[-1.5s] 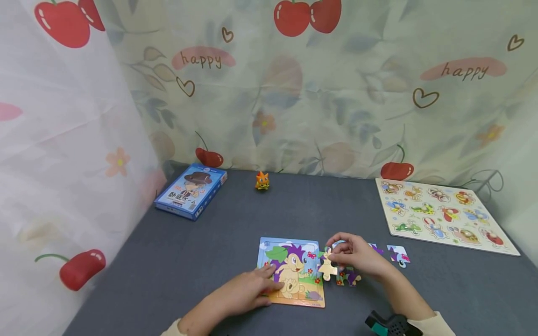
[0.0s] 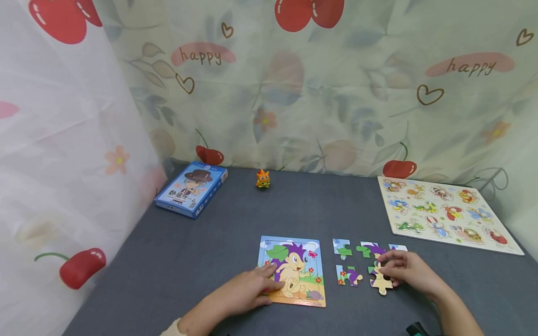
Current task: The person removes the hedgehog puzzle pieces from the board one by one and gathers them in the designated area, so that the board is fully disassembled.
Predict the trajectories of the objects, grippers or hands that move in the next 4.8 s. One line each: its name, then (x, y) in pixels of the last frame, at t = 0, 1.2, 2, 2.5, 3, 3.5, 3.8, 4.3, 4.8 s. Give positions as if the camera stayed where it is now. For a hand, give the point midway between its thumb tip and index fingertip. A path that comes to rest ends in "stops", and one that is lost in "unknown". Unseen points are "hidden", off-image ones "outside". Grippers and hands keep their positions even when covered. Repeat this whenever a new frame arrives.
right hand: (373, 262) (376, 268) (376, 268) (362, 255) (319, 254) (303, 260) (302, 261) (305, 260) (307, 259)

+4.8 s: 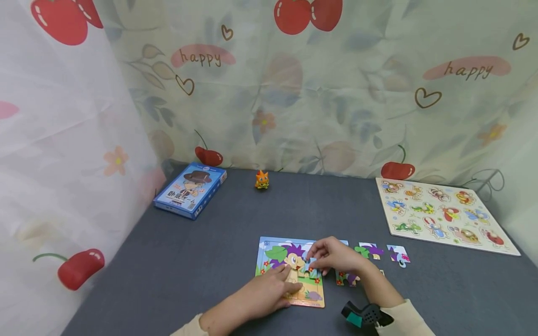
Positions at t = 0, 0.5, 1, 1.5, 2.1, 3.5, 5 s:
blue puzzle piece with hedgehog snout and flower: (308, 268) (321, 266) (348, 272) (372, 269) (400, 271) (407, 281) (409, 283)
right hand: (306, 260) (319, 256) (344, 256) (369, 255) (397, 257) (406, 271) (378, 256)

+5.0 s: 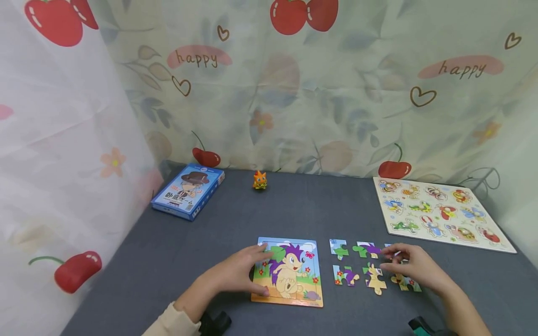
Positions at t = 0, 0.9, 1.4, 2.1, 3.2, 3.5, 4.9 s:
corner puzzle piece with red fruit: (267, 287) (267, 287) (267, 287) (266, 287) (279, 282) (292, 283) (349, 312)
right hand: (375, 255) (300, 256) (276, 267) (269, 274) (278, 263) (290, 263) (343, 291)

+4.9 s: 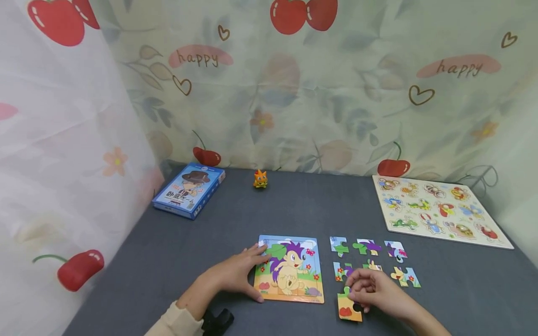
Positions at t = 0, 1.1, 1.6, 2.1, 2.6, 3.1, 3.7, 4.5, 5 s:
puzzle piece with hedgehog feet: (288, 287) (288, 287) (288, 287) (288, 287) (288, 287) (288, 287) (287, 284) (301, 281) (321, 285)
right hand: (344, 287) (350, 298) (350, 295) (328, 274) (297, 270) (291, 278) (292, 276) (304, 270) (325, 273)

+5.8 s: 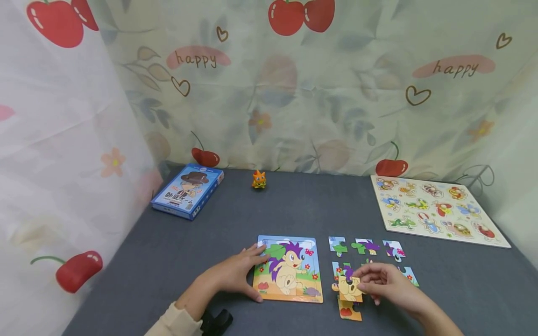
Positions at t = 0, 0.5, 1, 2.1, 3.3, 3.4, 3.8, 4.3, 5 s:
puzzle piece with hedgehog feet: (350, 290) (367, 297) (380, 304) (383, 310) stops
right hand: (352, 276) (368, 283) (382, 291) (382, 297) (383, 300) (380, 293) (360, 275) (330, 268) (307, 274)

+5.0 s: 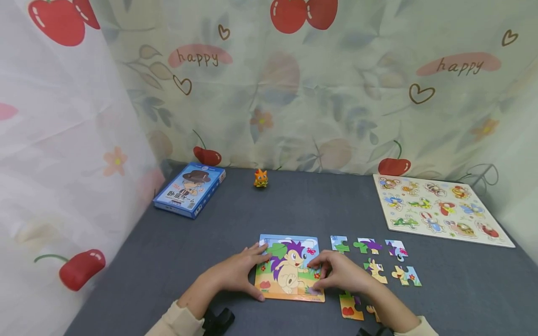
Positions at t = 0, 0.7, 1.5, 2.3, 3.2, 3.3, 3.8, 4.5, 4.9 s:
corner puzzle piece with purple fruit: (309, 287) (309, 283) (324, 284) (361, 291) (410, 301) (416, 305) (424, 311) stops
right hand: (308, 273) (308, 273) (324, 268) (358, 275) (407, 284) (411, 286) (419, 293) (418, 296) (418, 298)

